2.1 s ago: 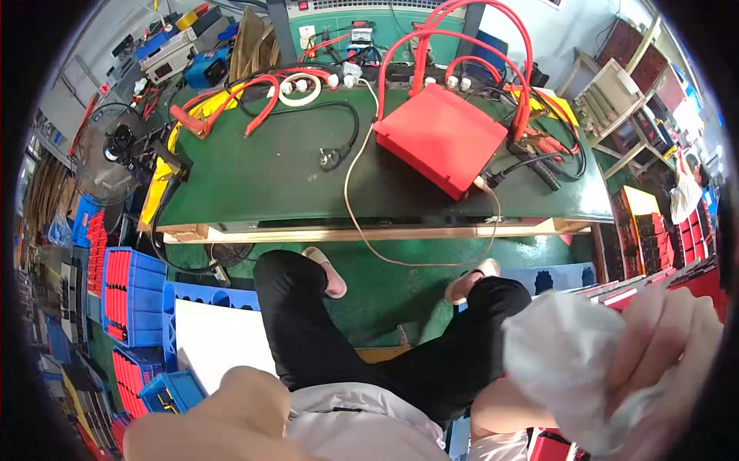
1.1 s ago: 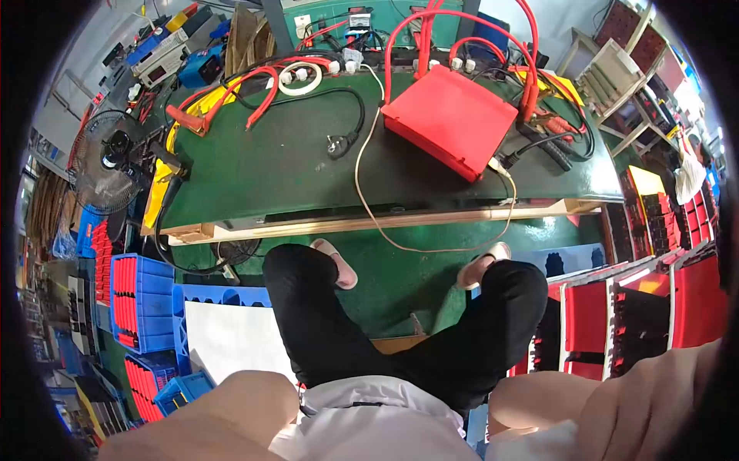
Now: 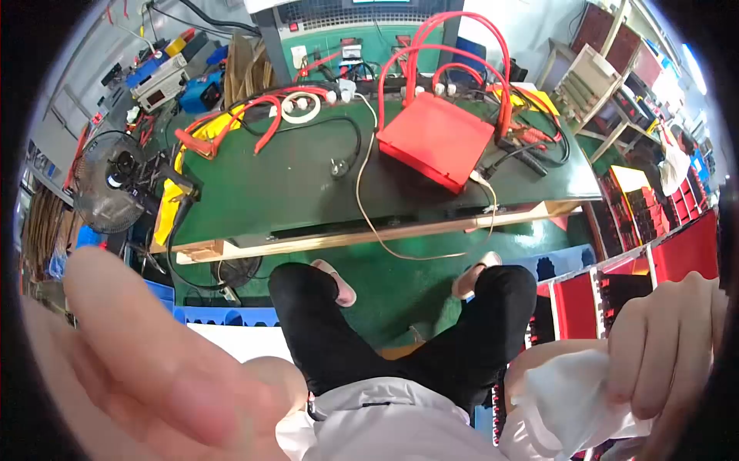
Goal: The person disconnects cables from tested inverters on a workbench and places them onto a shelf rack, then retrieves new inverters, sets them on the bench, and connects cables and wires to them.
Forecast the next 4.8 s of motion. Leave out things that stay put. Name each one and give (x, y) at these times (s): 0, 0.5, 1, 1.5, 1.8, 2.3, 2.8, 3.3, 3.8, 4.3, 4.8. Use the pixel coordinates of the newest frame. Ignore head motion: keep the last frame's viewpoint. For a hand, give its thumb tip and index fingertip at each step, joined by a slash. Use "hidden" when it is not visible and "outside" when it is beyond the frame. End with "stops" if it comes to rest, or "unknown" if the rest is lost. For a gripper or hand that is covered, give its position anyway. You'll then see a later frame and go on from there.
white glove: (572, 394) (567, 379) (421, 317) (400, 312) (397, 304) (389, 300) (388, 303) (363, 287) (366, 291) (373, 282) (401, 288)

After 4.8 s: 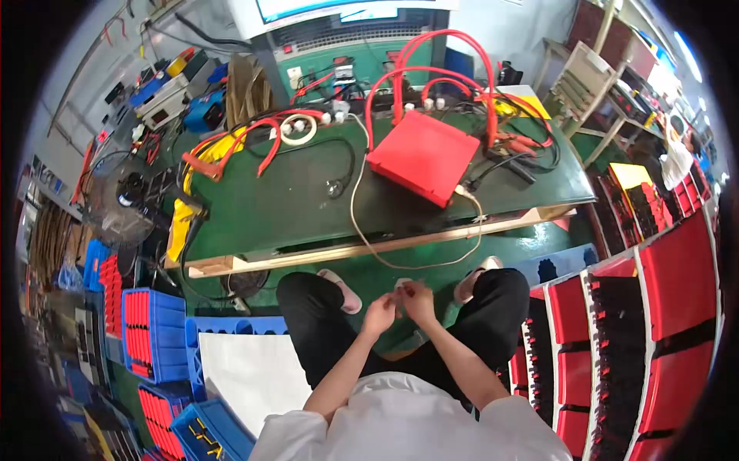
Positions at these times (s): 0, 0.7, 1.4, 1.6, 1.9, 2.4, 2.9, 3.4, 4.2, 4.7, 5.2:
white glove: (400, 295) (386, 286) (392, 302) (382, 305) (383, 311) (382, 325) (384, 325) (384, 326) (373, 309) (353, 209) (355, 193)
left hand: (393, 302)/(397, 294) (389, 282)/(395, 282) (386, 282)/(411, 289) (372, 286)/(391, 283) (392, 295)/(396, 295) (397, 332)/(397, 324) (402, 333)/(400, 317) (409, 333)/(401, 328) (398, 300)/(401, 296) (372, 181)/(367, 164) (365, 167)/(360, 149)
right hand: (404, 289)/(405, 286) (393, 299)/(396, 297) (390, 321)/(395, 315) (389, 340)/(391, 337) (383, 345)/(382, 341) (389, 327)/(390, 324) (383, 336)/(386, 331) (384, 329)/(383, 318) (396, 306)/(401, 306) (470, 195)/(470, 192) (481, 205)/(467, 192)

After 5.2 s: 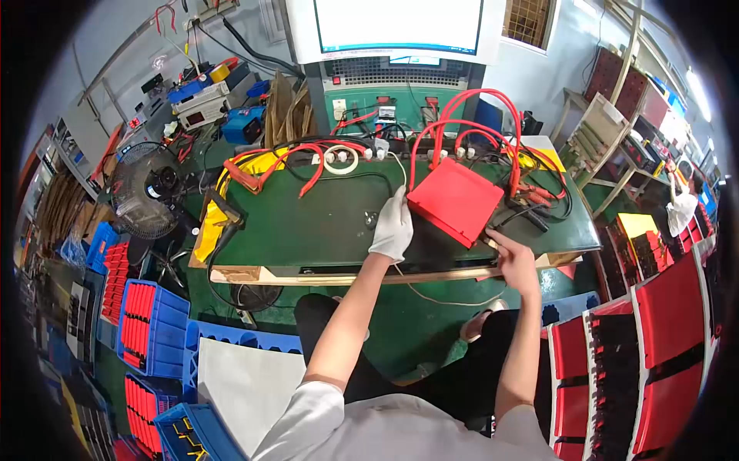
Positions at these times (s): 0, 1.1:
beige cable: (412, 288) (382, 304)
right hand: (502, 248)/(492, 236) (404, 274)/(398, 275)

